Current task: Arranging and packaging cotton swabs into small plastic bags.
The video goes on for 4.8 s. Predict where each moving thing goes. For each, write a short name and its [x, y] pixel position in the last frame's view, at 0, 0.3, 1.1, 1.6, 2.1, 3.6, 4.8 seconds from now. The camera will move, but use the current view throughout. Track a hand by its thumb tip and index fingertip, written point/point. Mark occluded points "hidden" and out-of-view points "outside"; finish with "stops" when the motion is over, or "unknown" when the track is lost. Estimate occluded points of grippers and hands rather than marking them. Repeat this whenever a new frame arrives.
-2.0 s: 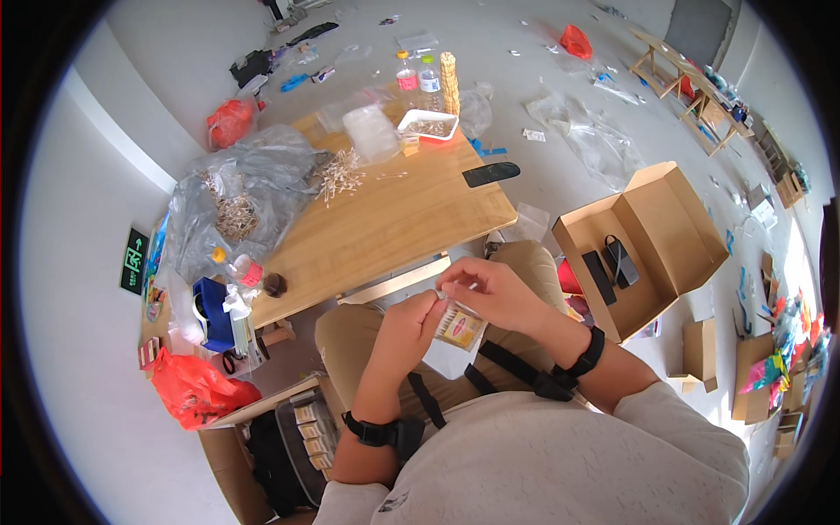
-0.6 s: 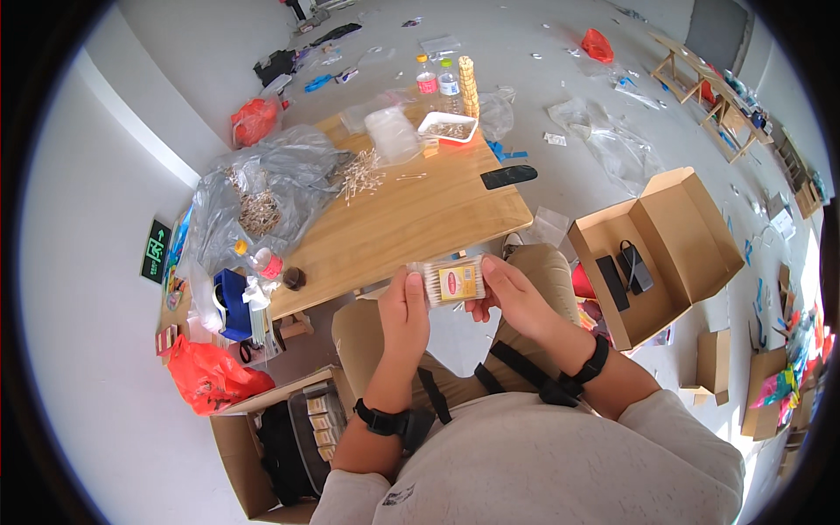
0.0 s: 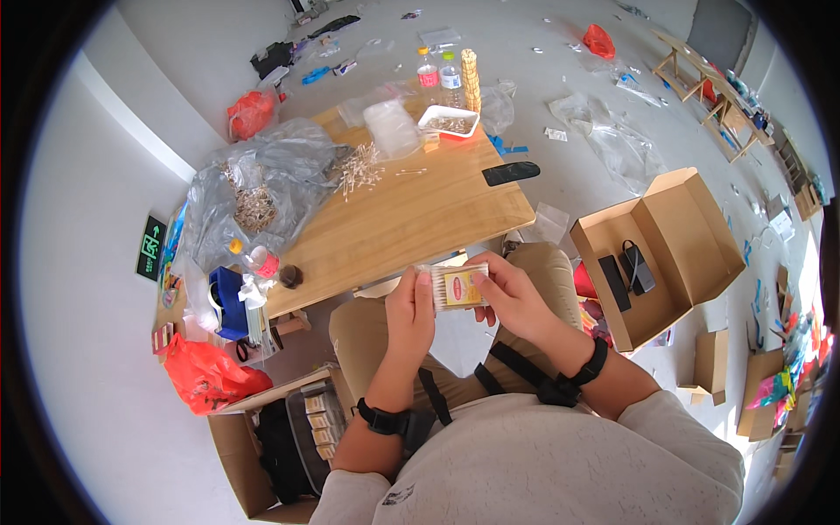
filled cotton swab packet with yellow label: [458, 286] [457, 286] [277, 339] [298, 449] [359, 460] hidden hidden
left hand: [428, 272]/[437, 292] [428, 272]/[437, 291] [268, 347]/[267, 332] [306, 454]/[309, 451] [377, 467]/[379, 463] [331, 404]/[331, 398] [376, 245]/[376, 228]
right hand: [482, 276]/[470, 276] [479, 280]/[471, 276] [494, 272]/[487, 277] [483, 282]/[479, 289] [503, 292]/[500, 296] [441, 307]/[427, 317] [696, 362]/[659, 395]

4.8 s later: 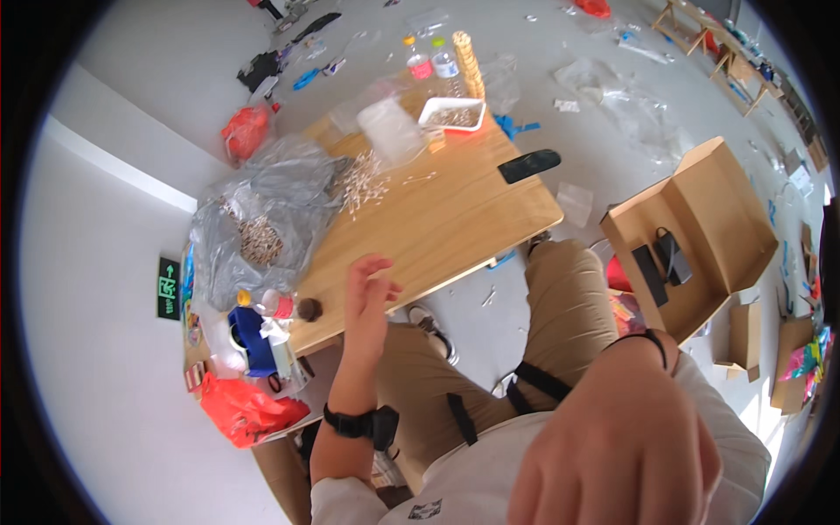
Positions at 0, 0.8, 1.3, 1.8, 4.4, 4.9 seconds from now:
small empty clear plastic bag: hidden [390, 130] [389, 131] [403, 137] [484, 346] [485, 354]
left hand: [391, 277]/[388, 258] [393, 169]/[397, 155] [396, 169]/[394, 162] [402, 165]/[401, 164] [471, 330]/[462, 334] [479, 333]/[463, 335]
right hand: [722, 514]/outside [481, 218]/[481, 237] [469, 209]/[465, 227] [473, 206]/[472, 221] [500, 357]/[494, 329] [491, 376]/[470, 330]

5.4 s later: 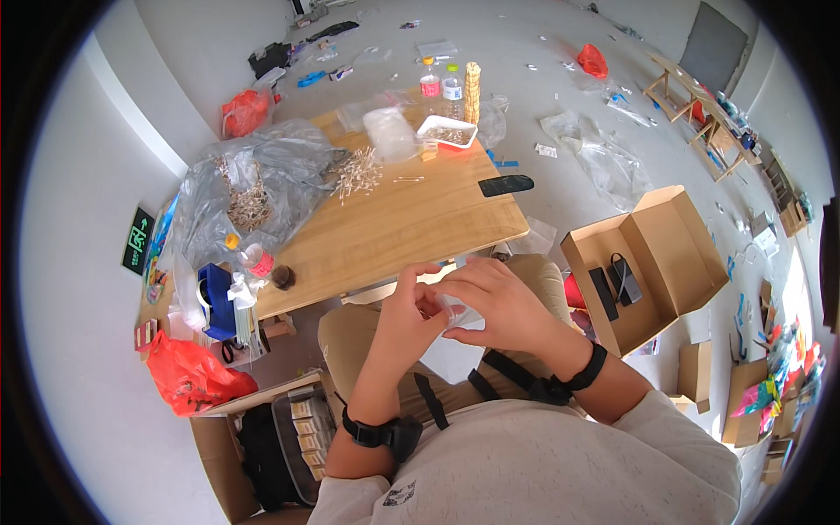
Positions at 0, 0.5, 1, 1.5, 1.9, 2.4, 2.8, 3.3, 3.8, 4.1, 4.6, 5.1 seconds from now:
small empty clear plastic bag: [458, 312] [462, 310] [542, 203] [546, 190] [543, 190] [545, 189] [547, 190] [545, 187] [542, 187] [545, 185] [552, 183] [539, 191]
left hand: [462, 311]/[441, 274] [460, 299]/[452, 270] [432, 273]/[437, 261] [409, 276]/[417, 275] [413, 281]/[421, 279] [417, 285]/[426, 281] [418, 285]/[427, 281] [420, 284]/[429, 282] [421, 287]/[431, 283] [423, 288]/[432, 283] [506, 230]/[511, 222] [539, 212]/[540, 198]
right hand: [460, 333]/[449, 290] [463, 337]/[449, 295] [539, 218]/[538, 185] [553, 200]/[550, 183] [546, 201]/[543, 185] [545, 200]/[541, 181] [547, 200]/[545, 180] [546, 197]/[542, 176] [545, 199]/[537, 177] [550, 197]/[540, 175] [557, 195]/[549, 172] [546, 206]/[535, 177]

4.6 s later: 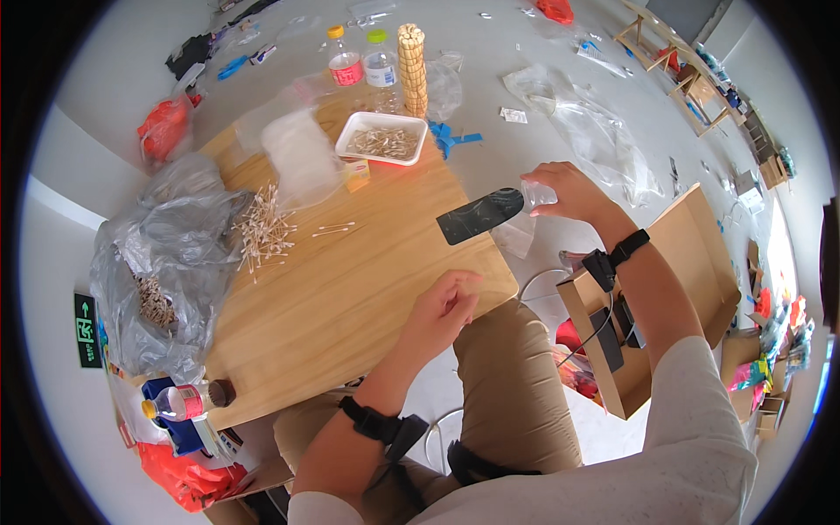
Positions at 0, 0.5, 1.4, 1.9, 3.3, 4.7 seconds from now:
small empty clear plastic bag: [538, 196] [528, 230] [529, 206] [521, 204] [499, 209] [499, 209]
left hand: [481, 298]/[487, 282] [529, 269]/[529, 243] [473, 299]/[475, 287] [474, 300]/[478, 288] [338, 263]/[316, 242] [251, 233]/[245, 221]
right hand: [546, 215]/[533, 181] [536, 252]/[519, 210] [535, 221]/[527, 191] [527, 223]/[513, 192] [438, 293]/[456, 290] [430, 291]/[437, 291]

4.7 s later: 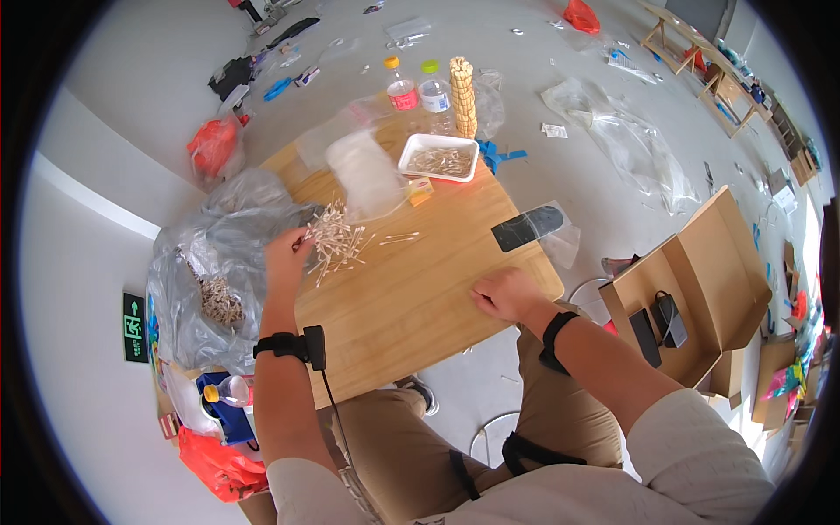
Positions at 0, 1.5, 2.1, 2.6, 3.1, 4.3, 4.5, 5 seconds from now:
small bunch of cotton swabs: [319, 240] [328, 247] [309, 261] [401, 304] [410, 300] [427, 297] [429, 297] [408, 309]
left hand: [319, 242]/[314, 231] [342, 251]/[339, 240] [320, 255]/[316, 251] [406, 317]/[398, 306] [427, 343]/[410, 309] [430, 307]/[418, 295] [431, 307]/[414, 290] [412, 323]/[404, 299]
right hand: [485, 295]/[492, 296] [481, 294]/[492, 296] [478, 296]/[488, 297] [479, 295]/[486, 295] [485, 292]/[491, 292] [496, 290]/[512, 291] [499, 292]/[514, 292] [431, 325]/[409, 285]

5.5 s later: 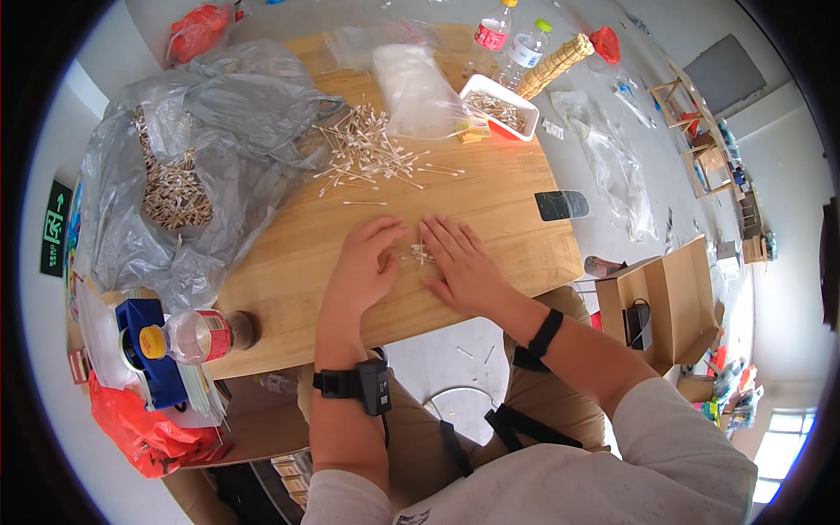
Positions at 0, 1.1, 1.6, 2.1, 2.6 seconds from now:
small bunch of cotton swabs: [420, 253] [438, 251] [450, 248] [443, 244] [437, 249]
left hand: [413, 266]/[413, 233] [426, 256]/[428, 249] [415, 246]/[417, 241] [440, 257]/[441, 222] [427, 270]/[430, 236]
right hand: [435, 282]/[432, 229] [464, 261]/[459, 243] [489, 253]/[491, 247] [456, 253]/[461, 226] [468, 262]/[467, 236]

